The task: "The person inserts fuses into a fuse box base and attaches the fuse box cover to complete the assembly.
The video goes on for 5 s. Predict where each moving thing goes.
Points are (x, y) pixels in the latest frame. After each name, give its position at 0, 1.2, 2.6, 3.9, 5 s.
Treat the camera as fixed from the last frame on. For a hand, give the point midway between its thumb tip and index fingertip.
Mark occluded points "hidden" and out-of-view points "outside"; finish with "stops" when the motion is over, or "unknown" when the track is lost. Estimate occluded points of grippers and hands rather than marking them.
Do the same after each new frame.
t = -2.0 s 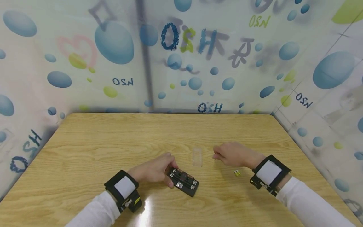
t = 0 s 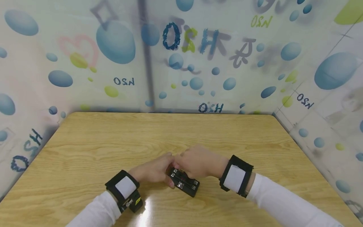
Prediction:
right hand: (176, 168) (178, 179) stops

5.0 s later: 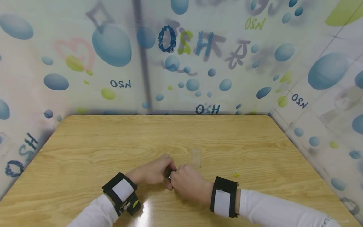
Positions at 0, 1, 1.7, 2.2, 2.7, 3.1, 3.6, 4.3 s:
right hand: (176, 181) (176, 181) (181, 166) (193, 158) (209, 156) (222, 159) (231, 169) (232, 174)

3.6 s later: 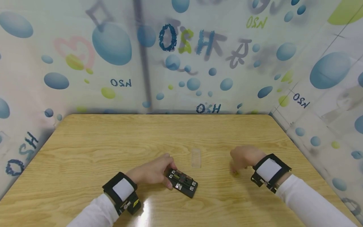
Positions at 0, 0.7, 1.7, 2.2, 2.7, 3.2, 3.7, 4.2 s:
right hand: (232, 169) (233, 174) (234, 174) (231, 171) (224, 161) (223, 159) (220, 152) (210, 146)

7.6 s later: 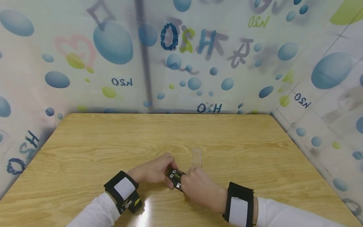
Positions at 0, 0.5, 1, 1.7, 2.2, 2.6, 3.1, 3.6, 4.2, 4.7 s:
right hand: (187, 184) (188, 186) (185, 182) (186, 185) (185, 183) (186, 185) (184, 183) (186, 185) (184, 170) (188, 150)

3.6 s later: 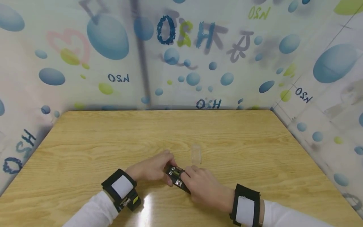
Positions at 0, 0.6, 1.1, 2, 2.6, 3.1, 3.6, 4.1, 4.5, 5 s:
clear plastic fuse box cover: (196, 154) hidden hidden hidden hidden hidden hidden (198, 148) (199, 144) (198, 138)
right hand: (184, 183) (182, 168) (187, 147) (187, 144) (193, 151) (192, 152) (193, 153) (193, 148) (193, 143) (190, 137)

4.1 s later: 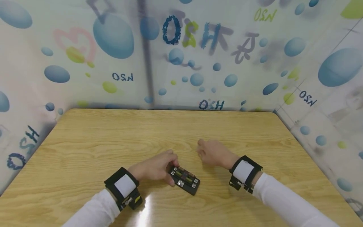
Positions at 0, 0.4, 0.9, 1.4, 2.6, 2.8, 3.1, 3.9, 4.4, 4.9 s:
clear plastic fuse box cover: (201, 149) (202, 145) (201, 139) (200, 136) (183, 155) (182, 159) (181, 167) (180, 174) stops
right hand: (196, 149) (196, 144) (193, 138) (191, 136) (174, 156) (173, 160) (174, 168) (176, 177) stops

